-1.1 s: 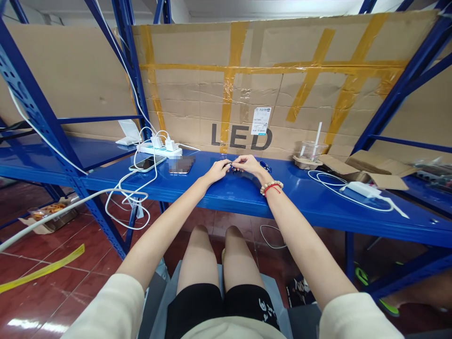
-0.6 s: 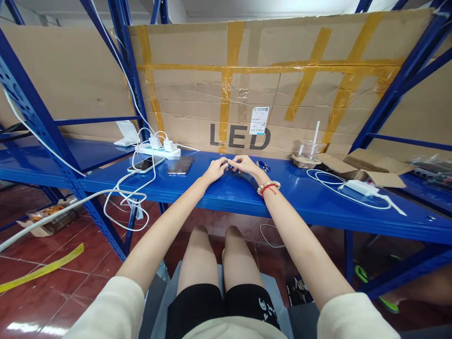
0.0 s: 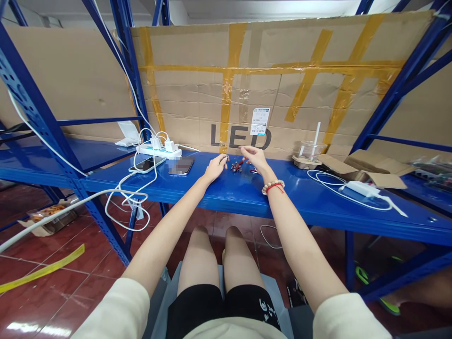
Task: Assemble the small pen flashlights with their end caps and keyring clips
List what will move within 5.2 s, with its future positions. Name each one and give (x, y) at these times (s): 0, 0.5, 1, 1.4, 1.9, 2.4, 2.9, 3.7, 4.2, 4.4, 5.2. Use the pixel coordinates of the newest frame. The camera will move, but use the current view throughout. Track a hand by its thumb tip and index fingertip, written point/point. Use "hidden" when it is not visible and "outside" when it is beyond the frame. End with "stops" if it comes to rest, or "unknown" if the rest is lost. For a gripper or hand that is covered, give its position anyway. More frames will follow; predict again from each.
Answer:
small pen flashlight body: (227, 160) (229, 159) (227, 159) (226, 159) (224, 159) (224, 159) (224, 159) (224, 161) (228, 162) (229, 162) (232, 168)
small flashlight end cap: hidden hidden hidden hidden hidden hidden hidden (262, 167) (232, 162) (232, 162) (237, 167)
tiny silver flashlight part: hidden (232, 158) (253, 151) (265, 168) hidden hidden hidden hidden hidden hidden hidden
left hand: (226, 158)/(230, 161) (227, 157)/(230, 161) (227, 158)/(230, 162) (226, 158)/(229, 162) (223, 157)/(226, 159) (222, 157)/(226, 159) (222, 157)/(226, 159) (223, 158)/(227, 160) (228, 161)/(230, 164) (230, 161)/(232, 165) (235, 170)/(231, 170)
right hand: (239, 150)/(238, 149) (230, 158)/(228, 157) (253, 152)/(253, 149) (265, 165)/(266, 164) (240, 162)/(243, 168) (241, 163)/(247, 168) (241, 165)/(247, 170) (263, 162)/(262, 162) (231, 161)/(231, 163) (231, 163)/(231, 163) (234, 172)/(237, 170)

